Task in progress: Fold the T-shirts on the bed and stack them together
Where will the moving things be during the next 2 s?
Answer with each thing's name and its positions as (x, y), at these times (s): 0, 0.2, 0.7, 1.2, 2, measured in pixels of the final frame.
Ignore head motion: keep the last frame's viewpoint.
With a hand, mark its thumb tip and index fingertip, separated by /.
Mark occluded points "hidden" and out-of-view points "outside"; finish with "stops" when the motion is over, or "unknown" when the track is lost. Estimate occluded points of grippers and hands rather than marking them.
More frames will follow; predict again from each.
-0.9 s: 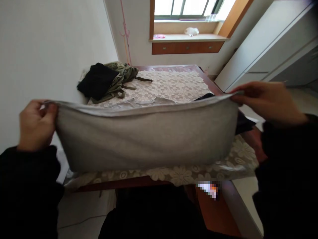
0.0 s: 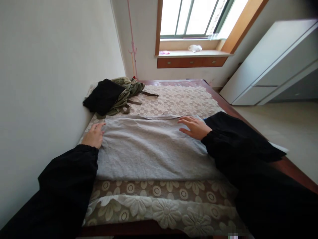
light gray T-shirt: (152, 147) (152, 148) (142, 151) stops
left hand: (103, 132)/(106, 124) (108, 137)/(106, 128) (142, 206)/(149, 180) outside (150, 176)/(152, 154)
right hand: (181, 130)/(176, 124) (176, 138)/(172, 129) (162, 137)/(160, 125) (161, 138)/(160, 125) (161, 129)/(161, 118)

